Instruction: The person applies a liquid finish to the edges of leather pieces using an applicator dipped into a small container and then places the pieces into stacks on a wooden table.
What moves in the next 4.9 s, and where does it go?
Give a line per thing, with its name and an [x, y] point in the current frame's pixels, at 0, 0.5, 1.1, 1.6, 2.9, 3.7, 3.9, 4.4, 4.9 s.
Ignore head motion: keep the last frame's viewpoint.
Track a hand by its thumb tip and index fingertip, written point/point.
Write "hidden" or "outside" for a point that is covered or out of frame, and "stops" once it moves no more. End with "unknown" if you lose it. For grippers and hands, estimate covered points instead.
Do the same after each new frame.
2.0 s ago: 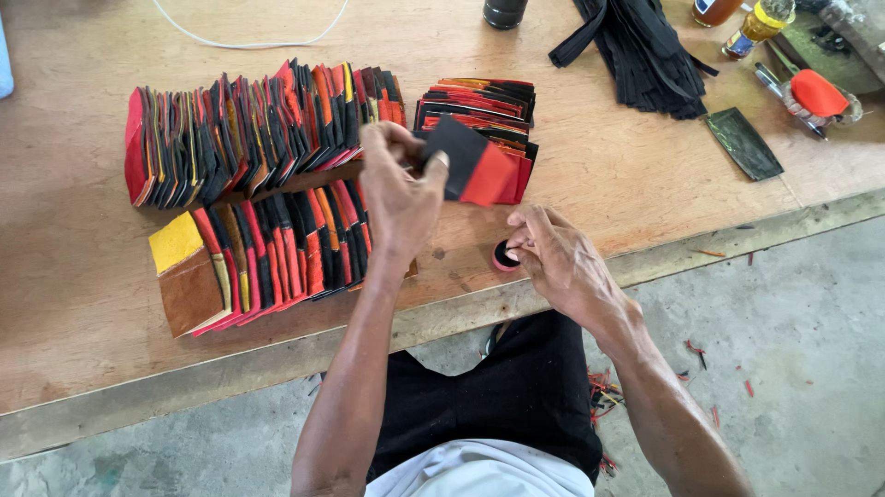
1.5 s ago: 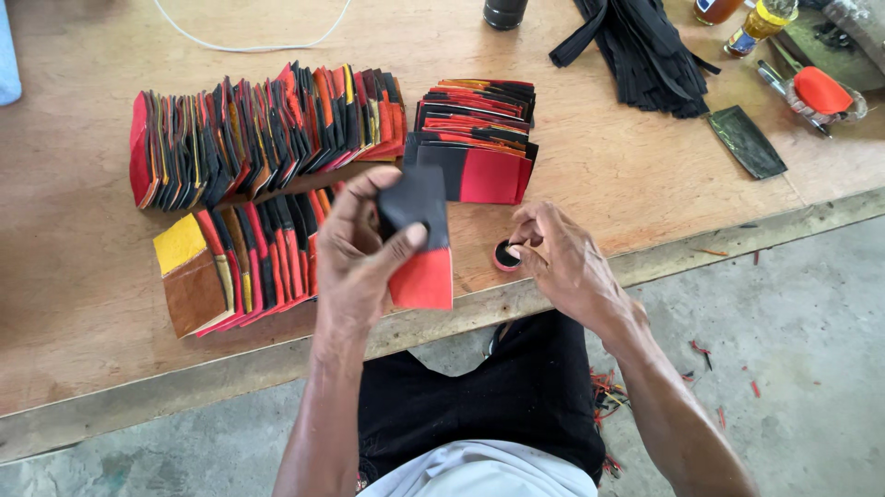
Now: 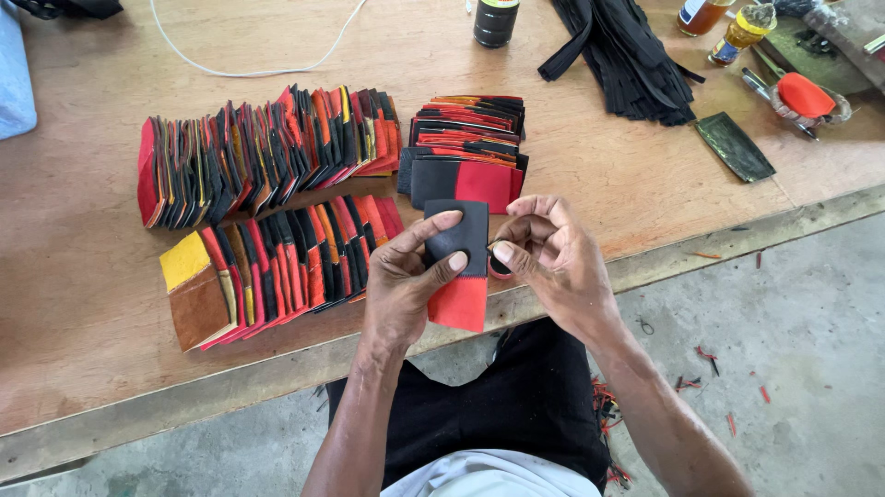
small thin applicator: [496, 244] [483, 272] [490, 269] [482, 273] [515, 260] [519, 258] [514, 261] stops
black and coral leather piece: [456, 265] [446, 245] [441, 243] [446, 245] [171, 293] [199, 286] [187, 296] stops
black and pink-red leather piece: [460, 184] [460, 184] [460, 184] [460, 184] [460, 184] [460, 184] [460, 184] [460, 184] [443, 192]
left hand: [466, 262]/[456, 216] [453, 239]/[439, 196] [444, 237]/[432, 194] [455, 237]/[442, 192] [166, 349]/[169, 320] [196, 257]/[198, 230] [167, 250]/[162, 221] [424, 204]/[428, 157] [410, 185]/[392, 161]
right hand: [499, 248]/[510, 212] [485, 275]/[500, 236] [493, 273]/[511, 236] [485, 276]/[502, 238] [519, 266]/[535, 231] [517, 263]/[533, 230] [518, 266]/[534, 233] [516, 266]/[515, 231] [513, 268]/[512, 232]

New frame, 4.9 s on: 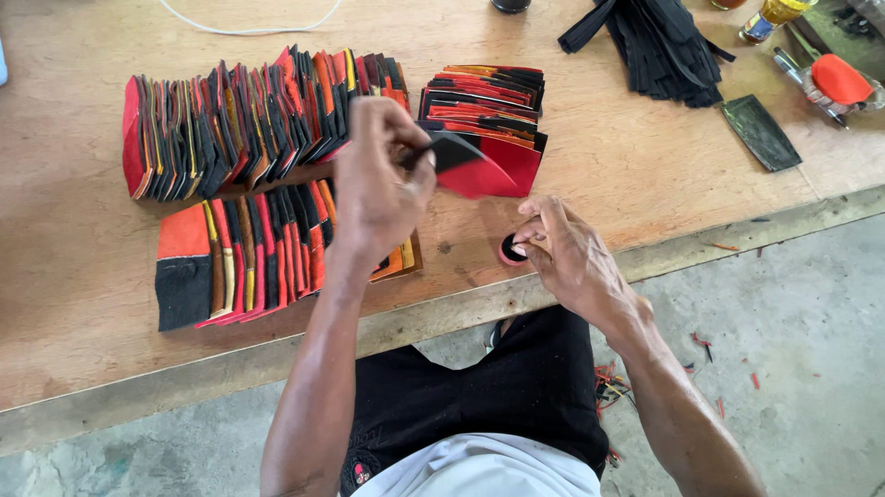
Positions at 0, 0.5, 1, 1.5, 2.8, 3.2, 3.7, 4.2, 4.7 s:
small thin applicator: [523, 242] [522, 241] [523, 239] [526, 224] [499, 248] [490, 264] [488, 287] [527, 248] [527, 245]
black and pink-red leather piece: [456, 164] [422, 265] [434, 283] [469, 285] [461, 256] [450, 228] [428, 219] [99, 270] [155, 262]
left hand: [422, 155]/[404, 127] [420, 253]/[401, 209] [438, 272]/[429, 231] [479, 276]/[477, 232] [475, 248]/[465, 203] [456, 217]/[445, 175] [430, 203]/[396, 146] [126, 287]/[110, 281] [152, 301]/[158, 282]
right hand: [525, 247]/[527, 210] [522, 248]/[526, 208] [525, 244]/[525, 207] [529, 228]/[549, 185] [504, 249]/[521, 207] [492, 267]/[511, 223] [488, 293]/[505, 247] [531, 255]/[551, 213] [529, 252]/[550, 210]

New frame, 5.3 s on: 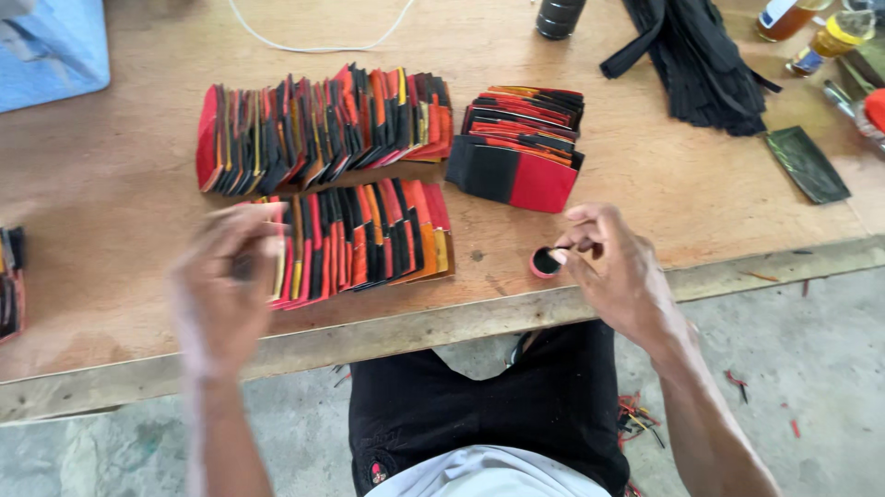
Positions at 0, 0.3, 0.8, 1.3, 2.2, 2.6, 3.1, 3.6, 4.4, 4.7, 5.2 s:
small thin applicator: [559, 248] [553, 250] [560, 255] [564, 249] [564, 220] [559, 225] [544, 239] [529, 258] [533, 271] [546, 263] [546, 253]
black and crimson leather piece: [519, 178] [519, 178] [525, 180] [483, 204] [512, 276] [510, 269] [504, 241] [491, 209] [483, 205] [450, 238] [167, 252]
left hand: [271, 240]/[272, 208] [483, 206]/[463, 160] [501, 189]/[474, 155] [461, 168]/[455, 145] [520, 268]/[517, 221] [519, 259]/[514, 214] [511, 228]/[500, 183] [493, 198]/[475, 156] [482, 189]/[474, 148] [451, 238]/[427, 197] [163, 276]/[147, 266]
right hand: [562, 254]/[574, 215] [554, 257]/[559, 221] [561, 260]/[558, 224] [561, 258]/[573, 215] [568, 225]/[595, 183] [564, 229]/[585, 189] [547, 241]/[567, 203] [529, 260]/[551, 220] [532, 276]/[554, 232] [546, 269]/[567, 227] [550, 258]/[571, 221]

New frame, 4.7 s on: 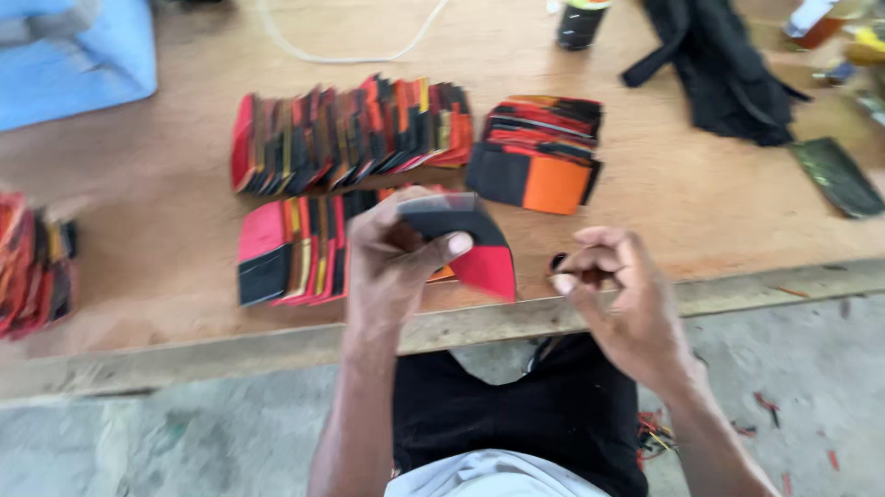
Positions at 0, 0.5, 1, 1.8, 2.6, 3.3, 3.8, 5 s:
small thin applicator: [561, 273] [562, 264] [561, 258] [571, 264] [582, 257] [582, 231] [574, 236] [539, 277]
black and crimson leather piece: [466, 244] [213, 251] [254, 256] [252, 264] stops
black and orange leather piece: [532, 181] [532, 181] [532, 181] [532, 181] [481, 214] [518, 288] [520, 286] [499, 226]
left hand: [467, 245]/[445, 205] [203, 273]/[189, 263] [223, 314]/[234, 263] [508, 202]/[479, 151] [473, 195]/[463, 160] [532, 278]/[527, 232] [535, 276]/[530, 229] [505, 213]/[491, 173]
right hand: [561, 279]/[583, 239] [566, 269]/[588, 233] [566, 265]/[586, 228] [575, 276]/[574, 237] [582, 266]/[595, 226] [585, 235]/[607, 200] [577, 242]/[595, 207] [540, 280]/[557, 243]

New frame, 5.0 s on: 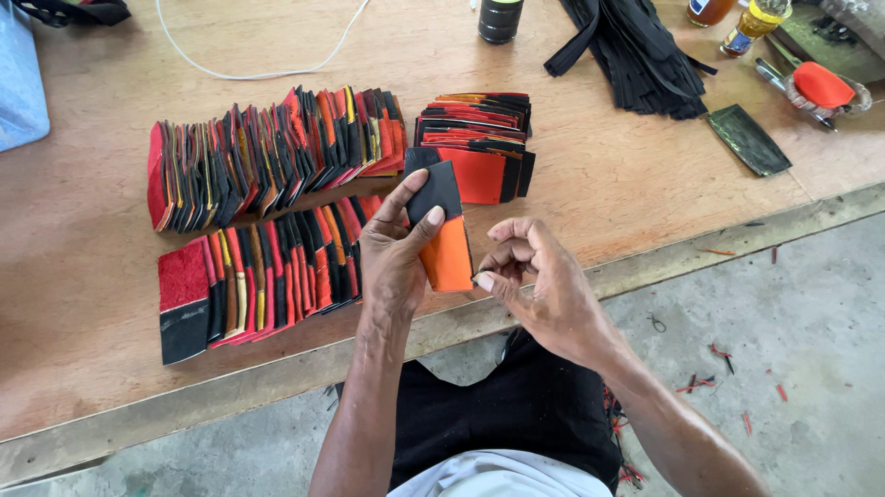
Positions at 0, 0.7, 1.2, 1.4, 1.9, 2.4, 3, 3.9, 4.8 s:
small thin applicator: [480, 275] [498, 253] [504, 225] [499, 229] [483, 265] [506, 279] [521, 256] stops
black and orange leather piece: [441, 226] [447, 253] [459, 284] [459, 281] [453, 240] [279, 226] [95, 280] [169, 299] [174, 308]
left hand: [441, 215]/[422, 175] [447, 239]/[444, 195] [460, 274]/[457, 226] [462, 273]/[458, 224] [456, 228]/[447, 182] [307, 227]/[282, 220] [88, 293]/[75, 290] [127, 365]/[155, 309] [403, 486]/[426, 460]
right hand: [482, 278]/[494, 238] [504, 257]/[524, 218] [508, 227]/[532, 191] [505, 231]/[525, 193] [486, 267]/[504, 226] [507, 286]/[523, 247] [528, 260]/[544, 224] stops

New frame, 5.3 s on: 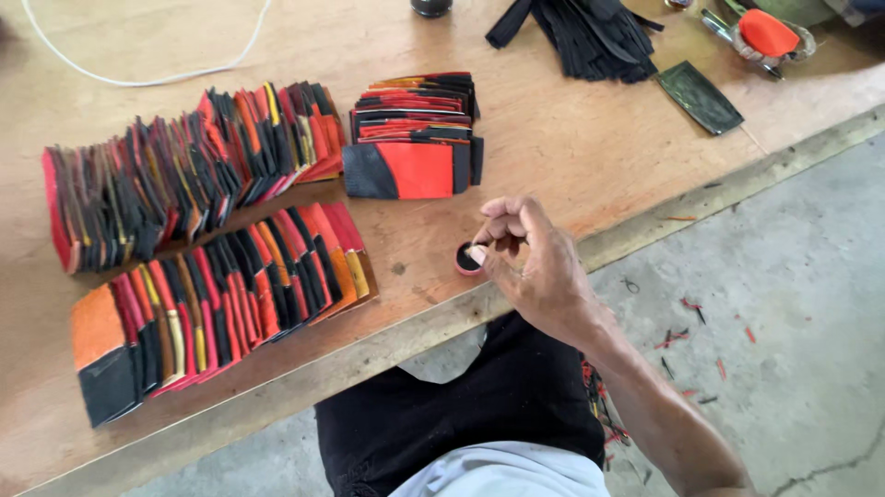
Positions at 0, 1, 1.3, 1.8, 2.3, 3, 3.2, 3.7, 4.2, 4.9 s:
small thin applicator: [477, 244] [466, 246] [468, 246] [466, 245] [472, 235] [454, 228] [454, 227] [451, 239] [448, 253] [442, 273]
black and scarlet leather piece: [398, 170] [393, 172] [318, 137] [359, 292] [397, 309] [421, 293] [424, 294] [419, 282] [414, 260] [403, 246]
left hand: [451, 374]/[476, 330] [345, 185]/[337, 152] [303, 117]/[286, 124] [334, 285]/[315, 251] [397, 300]/[384, 260] [425, 289]/[415, 240] [428, 291]/[418, 243] [427, 280]/[413, 232] [432, 271]/[404, 207] [430, 261]/[388, 188]
right hand: [476, 252]/[491, 213] [474, 253]/[459, 221] [476, 251]/[463, 221] [465, 254]/[473, 216] [471, 244]/[481, 202] [460, 230]/[471, 188] [459, 231]/[471, 189] [454, 243]/[464, 199] [451, 255]/[461, 214] [444, 275]/[453, 232]

